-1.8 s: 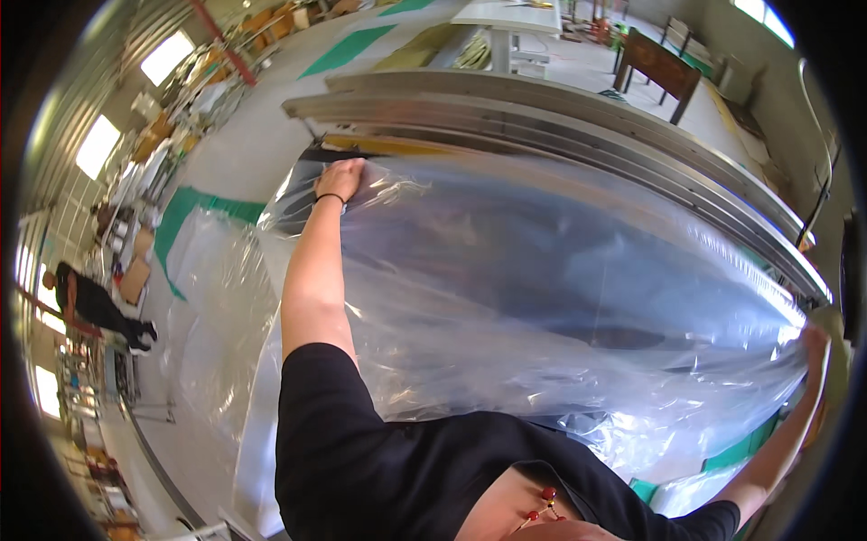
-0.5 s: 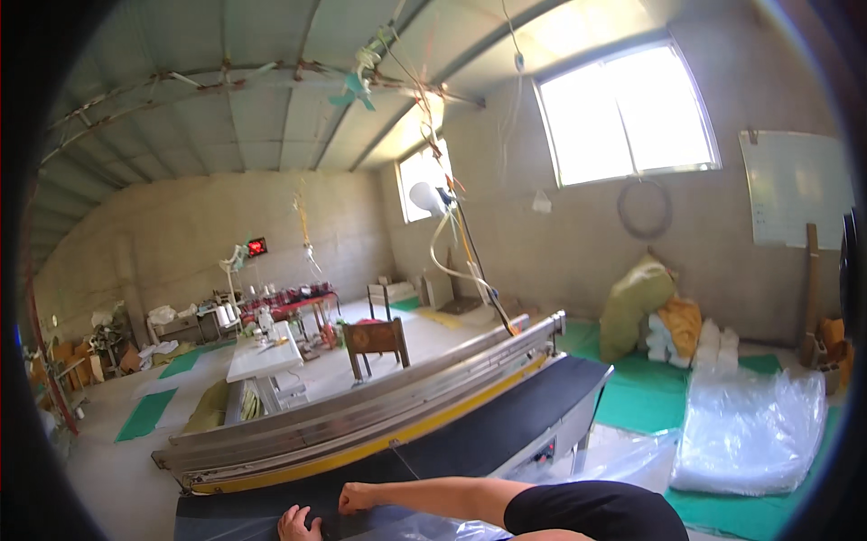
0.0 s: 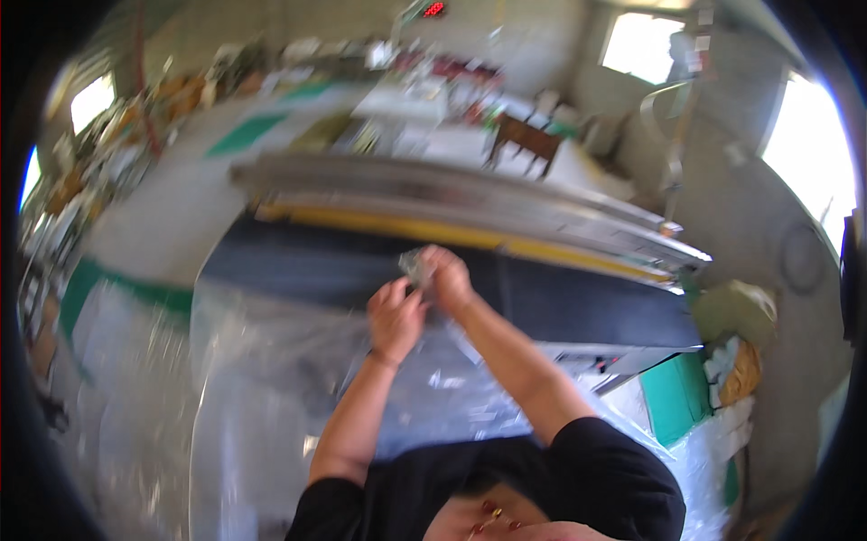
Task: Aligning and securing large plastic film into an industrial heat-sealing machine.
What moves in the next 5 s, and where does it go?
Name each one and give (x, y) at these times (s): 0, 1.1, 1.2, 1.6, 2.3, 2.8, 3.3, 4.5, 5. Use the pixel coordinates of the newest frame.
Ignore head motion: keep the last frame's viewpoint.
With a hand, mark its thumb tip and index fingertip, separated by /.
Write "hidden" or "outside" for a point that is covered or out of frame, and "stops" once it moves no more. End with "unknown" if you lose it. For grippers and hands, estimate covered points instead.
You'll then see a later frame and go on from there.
large clear plastic film sheet: (406, 365) (400, 356) (421, 355) (442, 370) (444, 324) (430, 344) (427, 347) (443, 382) (421, 348)
left hand: (422, 306)/(416, 291) (332, 425)/(326, 417) (293, 344)/(281, 334) (304, 295)/(290, 291) (301, 174)/(292, 161) (266, 259)/(248, 254) (242, 263)/(228, 254) (311, 423)/(308, 426) (146, 219)/(137, 221)
right hand: (429, 254)/(425, 255) (583, 244)/(581, 247) (623, 253)/(621, 255) (700, 321)/(703, 320) (713, 322)/(714, 318) (718, 323)/(728, 320) (673, 318)/(678, 320) (682, 309)/(681, 315) (678, 315)/(680, 318)

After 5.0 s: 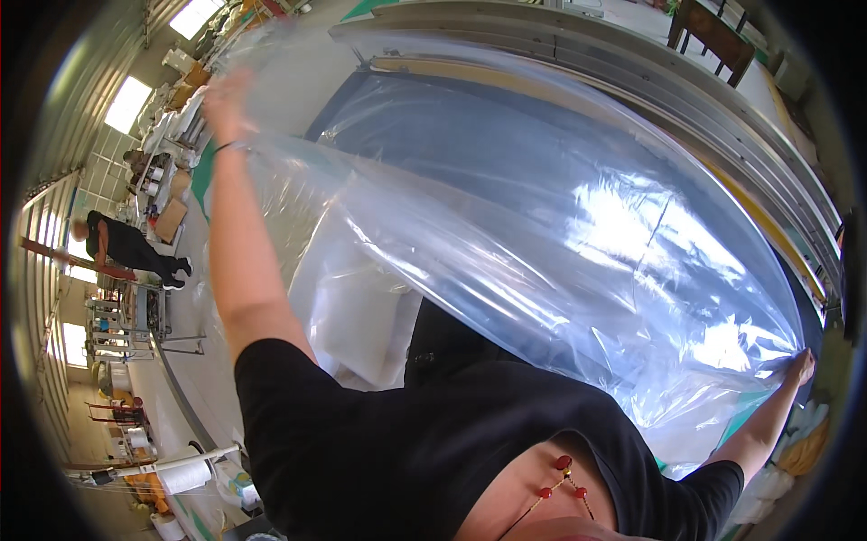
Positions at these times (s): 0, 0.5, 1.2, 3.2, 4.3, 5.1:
large clear plastic film sheet: (542, 237) (534, 236) (525, 219) (649, 238) (632, 202) (642, 221)
left hand: (240, 90)/(234, 93) (314, 158)/(320, 165) (321, 127)/(315, 126) (248, 90)/(261, 86) (268, 75)/(267, 71) (335, 72)/(332, 70)
right hand: (808, 345)/(808, 350) (806, 346)/(807, 351) (805, 355)/(806, 361) (815, 324)/(815, 315) (821, 300)/(820, 304) (834, 311)/(834, 316)

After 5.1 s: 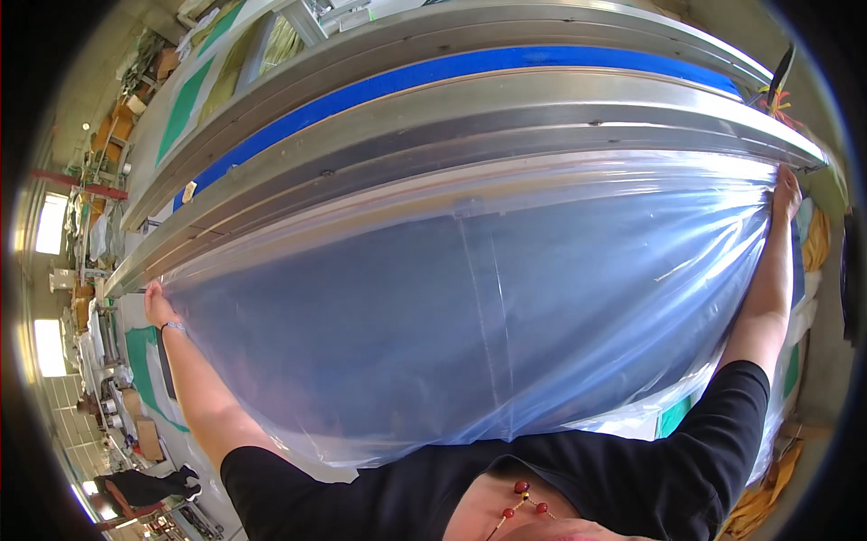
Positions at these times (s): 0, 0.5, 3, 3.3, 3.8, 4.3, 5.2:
large clear plastic film sheet: (474, 304) (479, 314) (616, 167) (636, 393) (673, 429) (531, 420) (519, 315)
left hand: (156, 281)/(154, 279) (151, 289)/(149, 288) (276, 388)/(223, 404) (361, 413)/(359, 415) (444, 424)/(445, 402) (112, 340)/(87, 329) (325, 337)/(301, 312)
right hand: (782, 162)/(784, 163) (786, 170)/(784, 169) (844, 276)/(848, 262) (771, 435)/(779, 425) unknown

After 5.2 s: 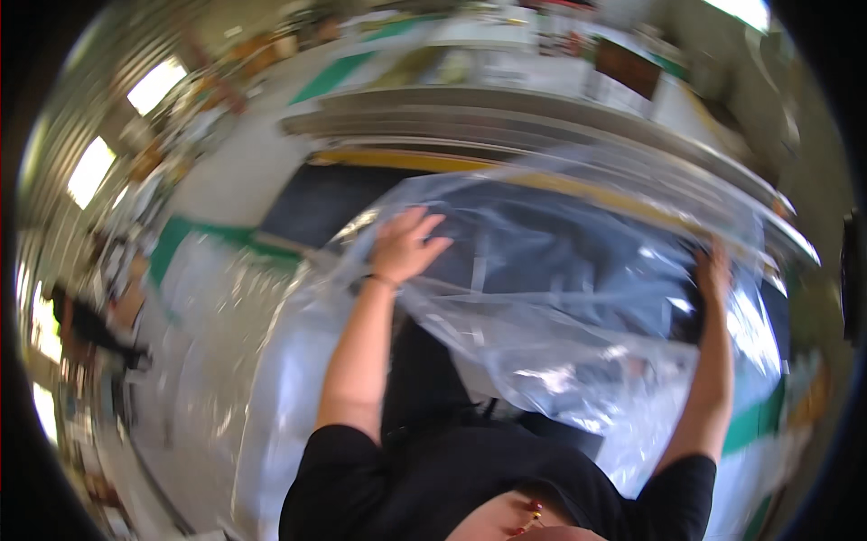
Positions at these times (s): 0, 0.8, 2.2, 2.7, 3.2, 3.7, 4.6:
large clear plastic film sheet: (569, 291) (530, 295) (400, 297) (459, 275) (457, 271) (547, 289) (477, 286)
left hand: (437, 242)/(429, 218) (456, 256)/(453, 230) (202, 248)/(194, 230) (262, 240)/(253, 241) (336, 210)/(325, 197) (306, 203)/(301, 194) (359, 195)/(349, 183)
right hand: (694, 249)/(706, 230) (724, 258)/(731, 247) (740, 297)/(744, 285) (777, 317)/(781, 308) (767, 319)/(771, 312) (756, 290)/(755, 278) (721, 265)/(723, 257)

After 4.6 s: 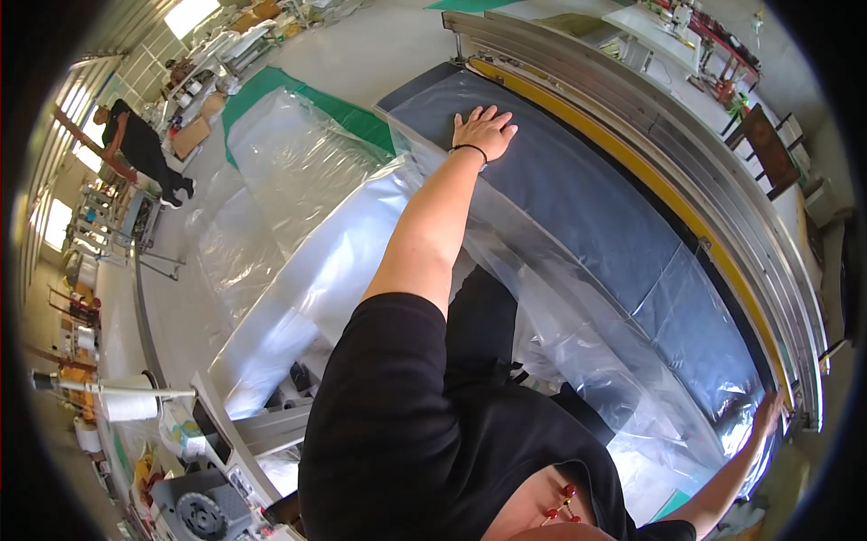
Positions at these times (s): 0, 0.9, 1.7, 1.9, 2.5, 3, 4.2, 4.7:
large clear plastic film sheet: (583, 270) (583, 248) (580, 257) (643, 300) stops
large clear plastic film sheet: (332, 277) (332, 277) (349, 257) (308, 234) (481, 284) (495, 294) (550, 281) (529, 226)
left hand: (513, 129)/(507, 113) (433, 291)/(420, 265) (394, 242)/(389, 243) (281, 202)/(292, 205) (600, 367)/(599, 351) (591, 378)/(598, 359) (243, 204)/(251, 213) (417, 114)/(411, 113)
right hand: (767, 393)/(772, 387) (768, 382)/(770, 375) (760, 386)/(764, 377) (750, 358)/(757, 349) (675, 348)/(685, 327) (594, 338)/(594, 313) (705, 306)/(674, 320) (736, 301)/(718, 323)

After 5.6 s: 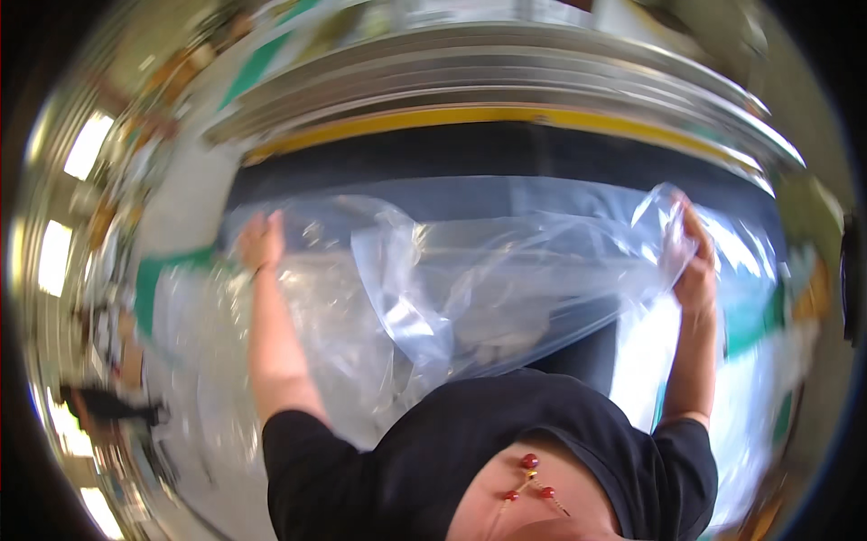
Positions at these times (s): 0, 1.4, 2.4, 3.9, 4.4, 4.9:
large clear plastic film sheet: (515, 216) (515, 216) (515, 216) (456, 259) (469, 250) (502, 252)
large clear plastic film sheet: (447, 291) (563, 292) (566, 280) (449, 282) (465, 273) (489, 271)
left hand: (277, 217)/(257, 212) (271, 203)/(251, 201) (259, 207)/(246, 208) (253, 212)/(249, 204) (267, 208)/(261, 210) (239, 206)/(239, 204)
right hand: (684, 245)/(689, 200) (770, 281)/(766, 283) (765, 255)/(766, 254) unknown

